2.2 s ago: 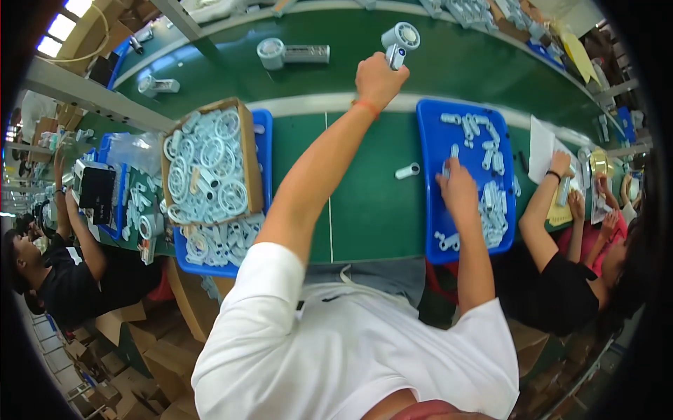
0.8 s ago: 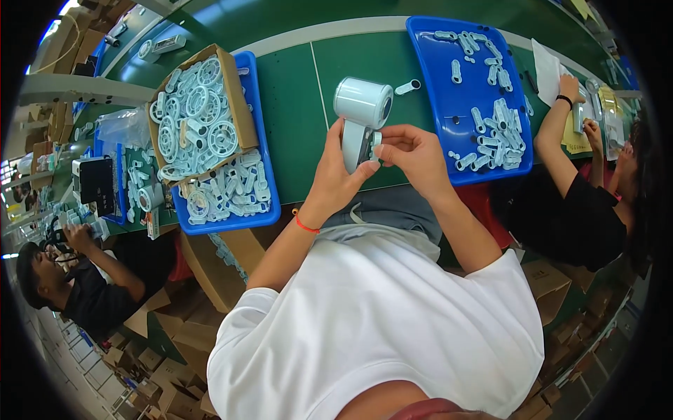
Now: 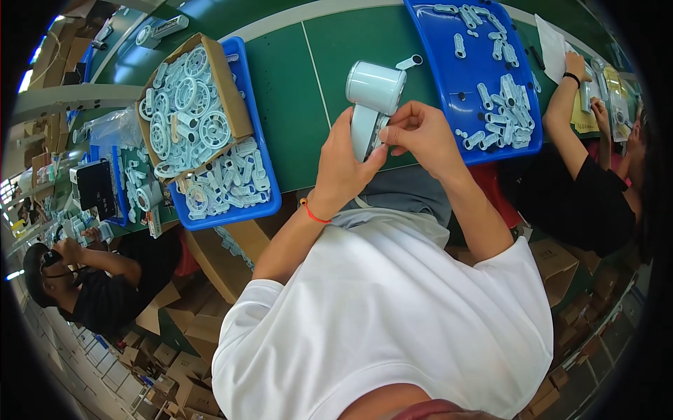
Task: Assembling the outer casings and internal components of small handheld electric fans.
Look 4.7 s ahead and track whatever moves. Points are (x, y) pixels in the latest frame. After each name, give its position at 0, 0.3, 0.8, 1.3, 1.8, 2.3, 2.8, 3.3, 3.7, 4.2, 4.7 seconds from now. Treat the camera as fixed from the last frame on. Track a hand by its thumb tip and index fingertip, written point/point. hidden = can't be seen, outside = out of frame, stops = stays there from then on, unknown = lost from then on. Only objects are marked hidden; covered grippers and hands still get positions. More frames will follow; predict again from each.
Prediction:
light blue handheld fan: (370, 107) (372, 106) (381, 109) (423, 134) (357, 130) (358, 131) (360, 36) outside stops
light blue handheld fan: (161, 30) (161, 30) (161, 30) (161, 30) (161, 30) (161, 30) (161, 30) (161, 30) outside (344, 116) (371, 109)
small light blue handle cover: (381, 132) (376, 127) (386, 134) hidden hidden hidden (366, 56) outside outside hidden hidden
small light blue handle cover: (460, 45) (460, 45) (460, 45) (460, 45) (460, 45) (460, 45) (462, 44) (425, 110) (410, 121) (389, 136) (385, 137)
left hand: (382, 149)/(358, 109) (378, 144)/(366, 119) (384, 153)/(375, 120) (343, 149)/(345, 145) (368, 153)/(365, 118) (371, 144)/(363, 113) (384, 70)/(352, 43) outside outside (369, 148)/(342, 111) (391, 157)/(356, 106)
right hand: (380, 132)/(389, 124) (374, 133)/(378, 121) (379, 136)/(371, 110) (367, 117)/(371, 108) (389, 143)/(370, 108) (387, 144)/(375, 114) (463, 48)/(469, 36) (424, 113)/(427, 106) (403, 145)/(394, 129) (393, 139)/(388, 119) (385, 140)/(389, 128)

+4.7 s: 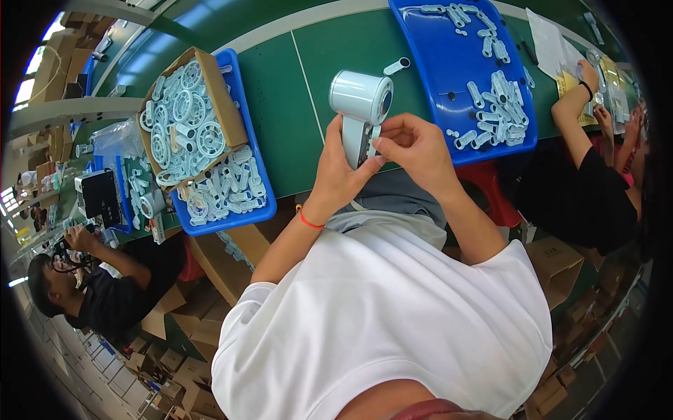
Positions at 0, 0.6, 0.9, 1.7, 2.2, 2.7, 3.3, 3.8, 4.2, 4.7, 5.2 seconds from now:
light blue handheld fan: (359, 113) (361, 117) (366, 116) (373, 126) (398, 132) (341, 137) (341, 138) (344, 138) (343, 135) (338, 117) (339, 55)
small light blue handle cover: (374, 141) (371, 141) (377, 141) (375, 157) hidden hidden hidden hidden hidden (352, 136) (342, 82)
left hand: (382, 160)/(346, 111) (376, 159)/(355, 121) (381, 161)/(360, 123) (379, 176)/(368, 133) (343, 159)/(342, 150) (354, 158)/(353, 126) (352, 152)/(350, 127) (352, 147)/(348, 126) (352, 152)/(350, 123) (345, 153)/(354, 121) (359, 82)/(335, 60)
right hand: (375, 144)/(379, 131) (371, 141)/(381, 138) (376, 147)/(382, 129) (374, 158)/(365, 130) (355, 134)/(358, 125) (367, 151)/(349, 118) (371, 150)/(357, 122) (371, 148)/(360, 122) (370, 147)/(357, 120) (367, 159)/(368, 120) (464, 85)/(462, 75)

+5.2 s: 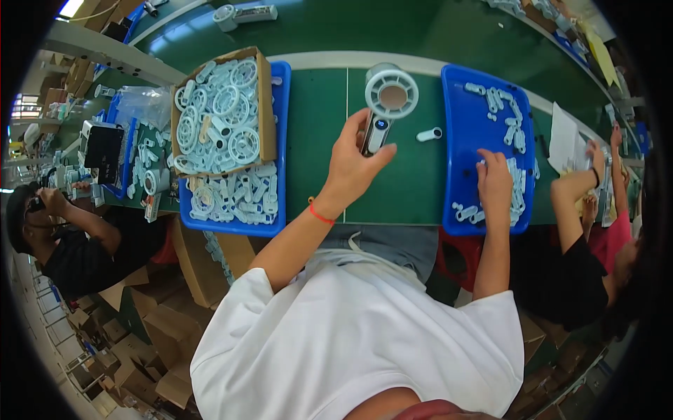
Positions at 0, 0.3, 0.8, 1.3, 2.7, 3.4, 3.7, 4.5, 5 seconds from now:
light blue handheld fan: (385, 110) outside (523, 49) stops
light blue handheld fan: (244, 15) (244, 15) outside (359, 150) (392, 170) (395, 171) (426, 198) (363, 191) (362, 189)
small light blue handle cover: (377, 134) (382, 74) (384, 14) hidden hidden hidden hidden hidden hidden
small light blue handle cover: hidden (378, 182) (397, 188) (397, 179) (393, 191) hidden hidden hidden hidden
left hand: (395, 141)/(378, 111) (385, 15)/(368, 13) (285, 1)/(262, 18) (377, 184)/(362, 143) (389, 210)/(374, 165) (373, 201)/(363, 158) (350, 192)/(355, 183) (362, 199)/(371, 175) (365, 198)/(370, 177)
right hand: (478, 164)/(479, 154) (386, 188)/(385, 176) (398, 198)/(399, 179) (398, 183)/(399, 156) (394, 191)/(401, 186) (378, 180)/(382, 163) (385, 173)/(390, 167) (380, 202)/(378, 174) (381, 201)/(378, 174)

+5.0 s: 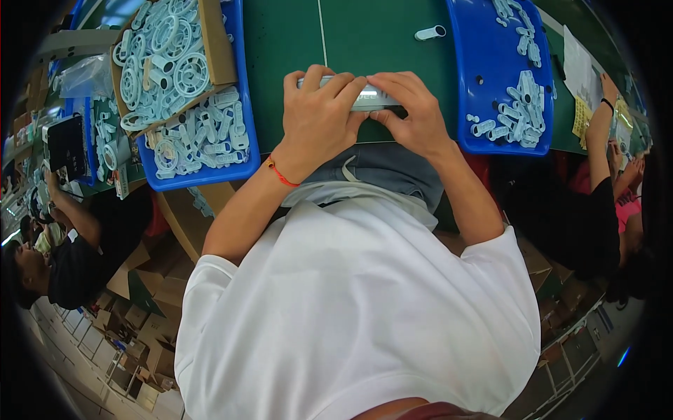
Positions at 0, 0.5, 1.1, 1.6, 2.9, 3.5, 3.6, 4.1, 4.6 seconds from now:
light blue handheld fan: (352, 94) (351, 50) outside outside stops
light blue handheld fan: outside outside outside outside (376, 76) (375, 77) (377, 78) (387, 83) (417, 79)
small light blue handle cover: hidden (361, 88) outside hidden hidden hidden hidden hidden hidden
small light blue handle cover: hidden hidden (480, 113) (420, 77) (384, 106) (380, 106) (381, 106) hidden hidden
left hand: (358, 111)/(362, 83) (393, 94)/(362, 49) outside outside (393, 128)/(358, 67) (382, 124)/(359, 75) (383, 124)/(366, 82) (383, 134)/(377, 77) (349, 128)/(356, 126)
right hand: (378, 113)/(371, 80) (395, 112)/(394, 77) (484, 124)/(484, 112) (404, 83)/(396, 61) (391, 110)/(392, 94) (382, 107)/(389, 97) (381, 104)/(384, 87) (362, 107)/(365, 72) (374, 78)/(376, 65)

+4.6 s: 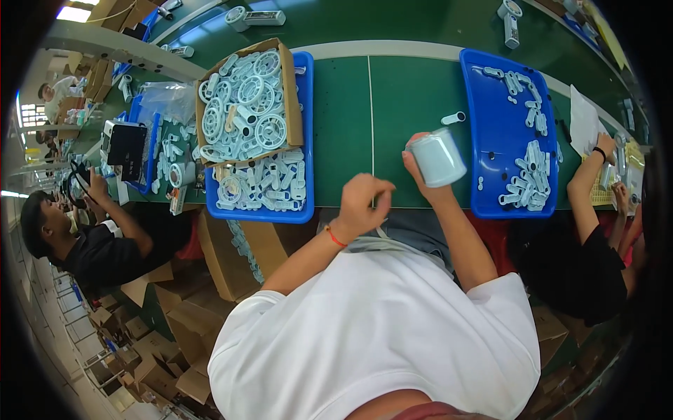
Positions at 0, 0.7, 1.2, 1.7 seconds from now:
light blue handheld fan: (433, 157) (393, 173) (391, 173) (390, 151)
left hand: (383, 194)/(388, 192) (395, 191)/(402, 162) (392, 184)/(396, 165) (412, 184)/(382, 141)
right hand: (405, 154)/(407, 144) (411, 192)/(406, 159) stops

